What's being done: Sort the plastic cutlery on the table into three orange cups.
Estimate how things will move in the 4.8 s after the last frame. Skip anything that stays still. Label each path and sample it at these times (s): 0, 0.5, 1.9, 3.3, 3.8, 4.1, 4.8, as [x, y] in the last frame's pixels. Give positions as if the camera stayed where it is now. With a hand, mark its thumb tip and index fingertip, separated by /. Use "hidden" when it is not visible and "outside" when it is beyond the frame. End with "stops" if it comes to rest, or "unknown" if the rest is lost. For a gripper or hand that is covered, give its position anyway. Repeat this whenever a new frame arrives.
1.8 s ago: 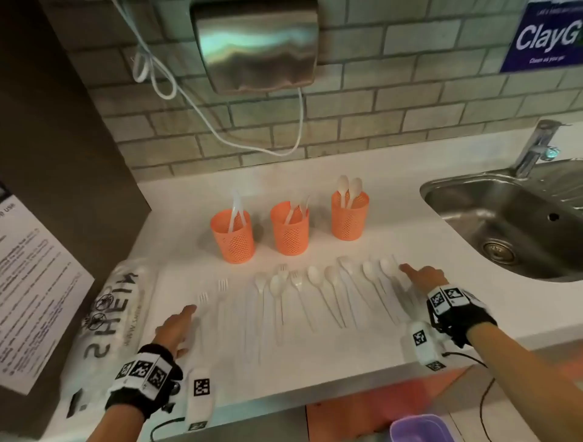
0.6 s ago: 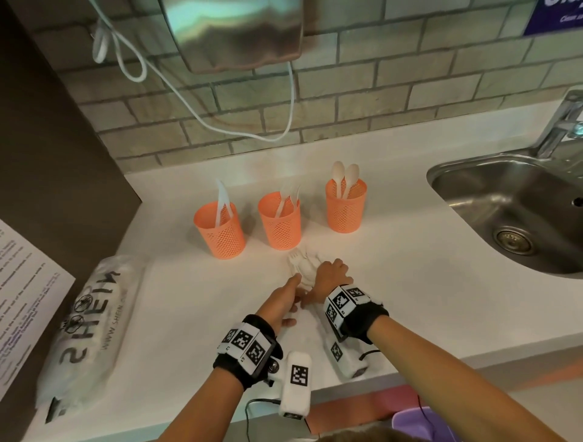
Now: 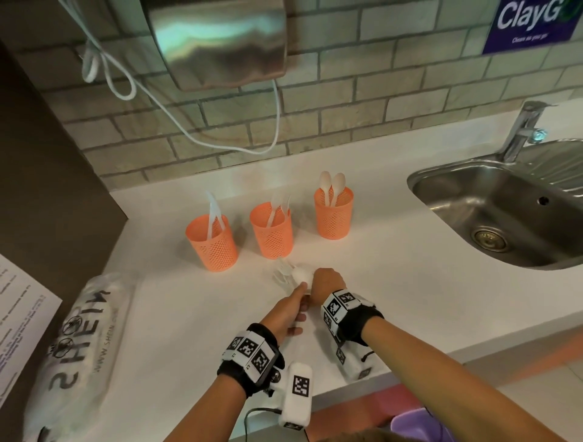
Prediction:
bunch of white plastic cutlery: [293, 280] [292, 286] [388, 286] [359, 271] [365, 252] [369, 241] [340, 233]
left hand: [303, 281]/[312, 301] [299, 284]/[312, 301] [201, 407]/[208, 388] [360, 225]/[355, 188] [377, 277]/[369, 271] [330, 220]/[329, 206] [328, 257]/[349, 273]
right hand: [314, 286]/[317, 282] [308, 295]/[312, 287] [353, 301]/[372, 281] [327, 289]/[332, 274] [331, 287]/[330, 277] [341, 256]/[351, 248] [316, 239]/[325, 236]

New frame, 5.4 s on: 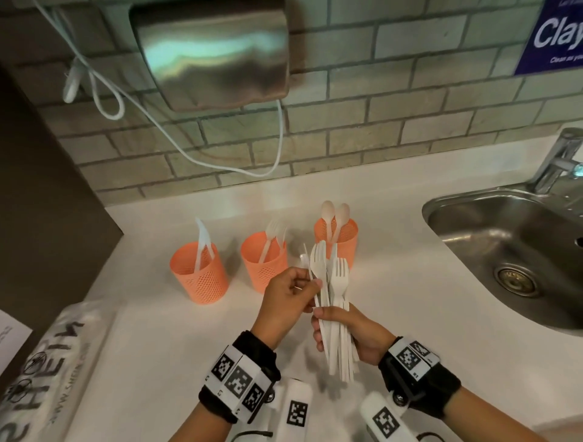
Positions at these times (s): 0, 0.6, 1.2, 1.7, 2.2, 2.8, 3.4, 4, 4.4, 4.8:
bunch of white plastic cutlery: [333, 305] [340, 313] [329, 316] [326, 312] [329, 307] [331, 320] [341, 323] [332, 302] stops
bunch of white plastic knives: hidden [267, 260] [260, 252] [256, 265] [256, 262] [276, 240] [240, 235] [247, 290] [274, 261] [270, 268]
left hand: [318, 279]/[318, 279] [293, 265]/[296, 271] [282, 253]/[283, 262] [250, 245]/[266, 255] [279, 263]/[280, 265] [295, 239]/[297, 243] [243, 211]/[247, 219] [270, 269]/[261, 274] [298, 263]/[293, 270] [292, 263]/[290, 267]
right hand: [312, 312]/[302, 308] [327, 327]/[315, 313] [316, 333]/[301, 320] [313, 327]/[304, 323] [319, 324]/[304, 312] [317, 337]/[302, 326] [325, 334]/[311, 325] [316, 310]/[304, 301] [312, 317]/[283, 307] [312, 316]/[294, 306]

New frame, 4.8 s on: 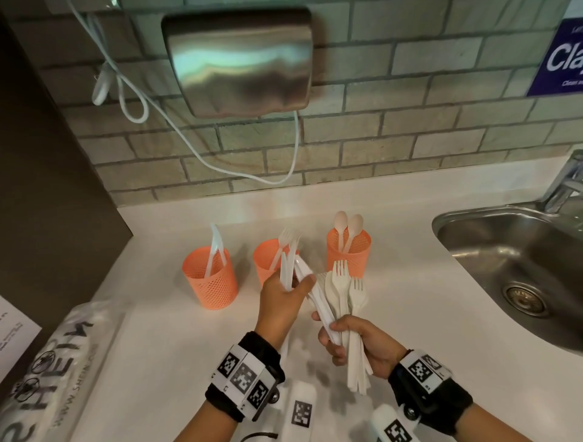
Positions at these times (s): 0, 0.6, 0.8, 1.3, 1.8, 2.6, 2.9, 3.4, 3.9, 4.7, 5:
bunch of white plastic cutlery: [349, 319] [348, 323] [349, 319] [348, 320] [344, 326] [347, 314] [341, 312] [321, 308] [338, 321] [347, 289] [349, 289]
bunch of white plastic knives: [289, 278] [250, 282] [258, 297] [289, 270] [286, 271] [289, 287] [284, 294] [249, 311] [236, 298] [162, 205] [174, 209]
left hand: [310, 273]/[309, 278] [251, 262]/[261, 266] [264, 266]/[263, 269] [312, 275]/[307, 283] [301, 277]/[301, 284] [307, 278]/[301, 279] [297, 280]/[306, 292] [242, 285]/[246, 290] [241, 265]/[244, 292] [173, 178]/[180, 201] [190, 189]/[188, 211]
right hand: [331, 329]/[310, 318] [332, 336]/[314, 324] [337, 329]/[315, 317] [335, 325]/[302, 315] [330, 337]/[301, 322] [330, 323]/[316, 320] [319, 321]/[305, 307] [316, 324]/[311, 306] [341, 319]/[344, 305] [325, 302]/[335, 307] [326, 293]/[332, 303]

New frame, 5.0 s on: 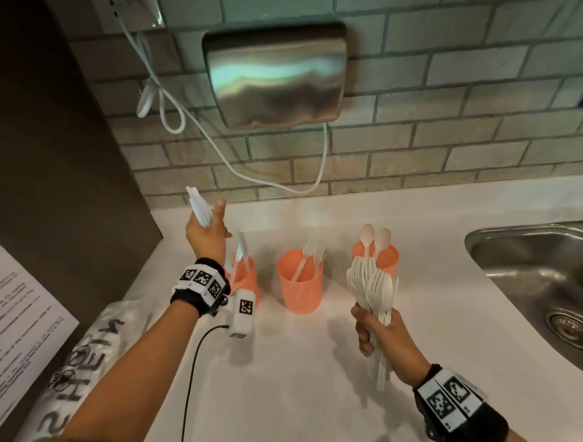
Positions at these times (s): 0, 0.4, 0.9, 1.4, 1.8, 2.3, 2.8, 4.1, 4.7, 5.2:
bunch of white plastic cutlery: [375, 308] [370, 311] [357, 314] [356, 327] [359, 331] [362, 334] [361, 334] [360, 317] [355, 323] [348, 328]
bunch of white plastic knives: [205, 217] [227, 248] [233, 257] stops
bunch of white plastic forks: hidden hidden hidden hidden [285, 259] [312, 276] [290, 286] [318, 282] [323, 275] [298, 271]
left hand: [220, 198]/[217, 219] [237, 243]/[224, 234] [283, 256]/[292, 250] [348, 300]/[343, 307] [294, 267]/[296, 273] [328, 285]/[333, 288] [318, 279]/[314, 291] [344, 290]/[342, 302] [334, 273]/[325, 269] [315, 273]/[325, 277]
right hand: [351, 310]/[357, 320] [347, 308]/[352, 318] [332, 319]/[335, 316] [333, 332]/[333, 333] [334, 329]/[343, 341] [337, 337]/[341, 337] [337, 334]/[345, 337] [343, 328]/[341, 309] [347, 338]/[345, 323] [341, 341]/[339, 317]

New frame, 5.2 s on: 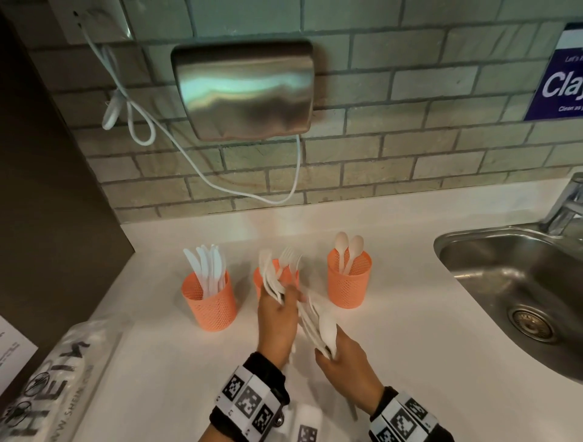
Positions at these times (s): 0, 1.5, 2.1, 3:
bunch of white plastic cutlery: [324, 335] [321, 325] [314, 333] [351, 315]
bunch of white plastic forks: [272, 281] [285, 291] [271, 289] [260, 230]
left hand: [290, 282]/[299, 286] [306, 299]/[304, 302] [301, 292]/[299, 290] [271, 228]/[275, 232]
right hand: [317, 350]/[315, 325] [324, 339]/[323, 315] [313, 342]/[314, 320] [332, 319]/[348, 331]

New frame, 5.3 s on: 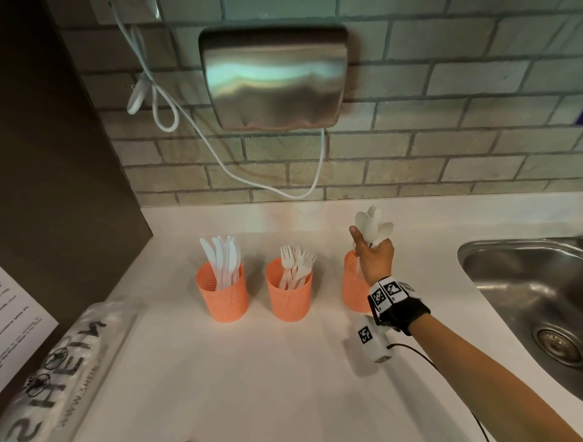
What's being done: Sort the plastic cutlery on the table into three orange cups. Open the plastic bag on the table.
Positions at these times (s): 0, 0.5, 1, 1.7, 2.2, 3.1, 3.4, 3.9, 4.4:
bunch of white plastic cutlery: [372, 232] [368, 246] [367, 257] stops
clear SHEIN plastic bag: [68, 372] [68, 372] [68, 372] outside outside hidden hidden hidden hidden
right hand: [352, 228]/[356, 240] [352, 240]/[388, 218] [292, 257]/[285, 242] [86, 412]/[31, 376] [73, 434]/[58, 369] unknown

